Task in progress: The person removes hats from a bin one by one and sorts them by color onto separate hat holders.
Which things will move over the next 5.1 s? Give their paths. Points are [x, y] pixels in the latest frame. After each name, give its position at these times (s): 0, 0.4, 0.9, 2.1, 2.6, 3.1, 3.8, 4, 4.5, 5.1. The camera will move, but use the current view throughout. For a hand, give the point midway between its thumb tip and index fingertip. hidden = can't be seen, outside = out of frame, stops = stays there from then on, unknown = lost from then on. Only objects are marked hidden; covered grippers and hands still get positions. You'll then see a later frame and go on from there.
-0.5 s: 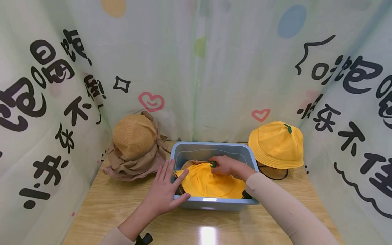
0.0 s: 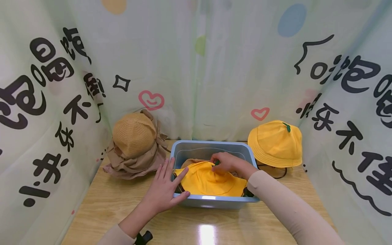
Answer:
yellow bucket hat with green sprout: [209, 180] [210, 178] [211, 173] [218, 150] [223, 142] [232, 135] [249, 128] [254, 127] [267, 125] [277, 124]
right hand: [217, 166] [216, 162] [218, 154] [229, 133] [236, 125] [246, 117] [266, 109] [272, 107] [285, 104] [297, 102]

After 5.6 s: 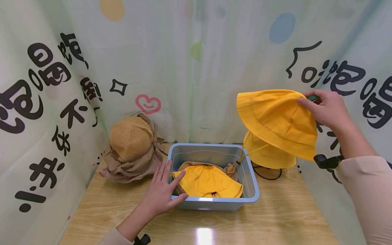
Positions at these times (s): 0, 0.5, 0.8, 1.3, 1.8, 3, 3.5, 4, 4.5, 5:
yellow bucket hat with green sprout: [281, 121] [289, 119] [295, 117] [304, 113] [315, 111] [290, 130] [285, 131] [281, 132] [276, 132] [269, 141]
right hand: [302, 101] [312, 98] [319, 94] [332, 89] [344, 87] [305, 106] unknown

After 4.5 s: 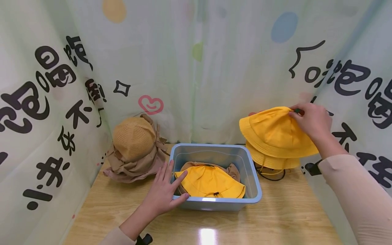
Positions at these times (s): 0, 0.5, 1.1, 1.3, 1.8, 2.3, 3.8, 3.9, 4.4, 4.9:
yellow bucket hat with green sprout: [279, 133] [272, 141] [273, 142] [274, 141] [270, 140] [273, 139] [271, 143] stops
left hand: [193, 181] [193, 181] [193, 181] [195, 180] [234, 150] [263, 135] [275, 142] stops
right hand: [291, 113] [280, 122] [286, 123] [286, 122] [292, 129] unknown

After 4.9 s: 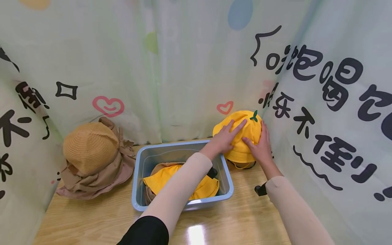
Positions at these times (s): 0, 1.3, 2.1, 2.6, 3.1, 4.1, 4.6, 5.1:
yellow bucket hat with green sprout: [190, 184] [190, 184] [190, 184] [190, 184] [190, 184] [190, 184] [190, 184] [180, 185]
left hand: [244, 134] [202, 144] [164, 175] unknown
right hand: [257, 128] [251, 124] [226, 122] [207, 129] [191, 136] [189, 162] [191, 166] [192, 166]

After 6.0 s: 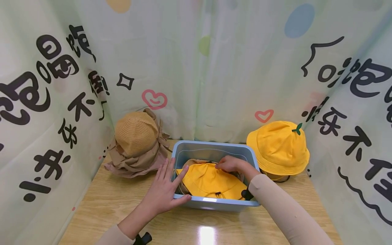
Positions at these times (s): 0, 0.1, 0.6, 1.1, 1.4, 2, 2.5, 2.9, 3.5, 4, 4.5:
yellow bucket hat with green sprout: [211, 182] [211, 181] [212, 181] [212, 179] [213, 177] [219, 168] [220, 162] [222, 157] [227, 149] [233, 143] [241, 141]
right hand: [221, 167] [220, 166] [218, 165] [219, 162] [224, 158] [228, 150] [233, 145] [238, 141] [241, 132] [247, 127] [253, 122]

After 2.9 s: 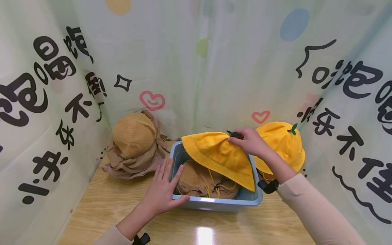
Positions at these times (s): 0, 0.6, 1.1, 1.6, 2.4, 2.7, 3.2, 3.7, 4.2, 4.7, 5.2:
yellow bucket hat with green sprout: [220, 157] [225, 149] [231, 144] [238, 141] [248, 138] [253, 137] [260, 136] [269, 136] [279, 135] [292, 135] [303, 138]
right hand: [235, 141] [238, 132] [243, 127] [249, 122] [261, 118] [266, 117] [275, 116] [287, 115] [300, 116] [315, 116] [330, 118]

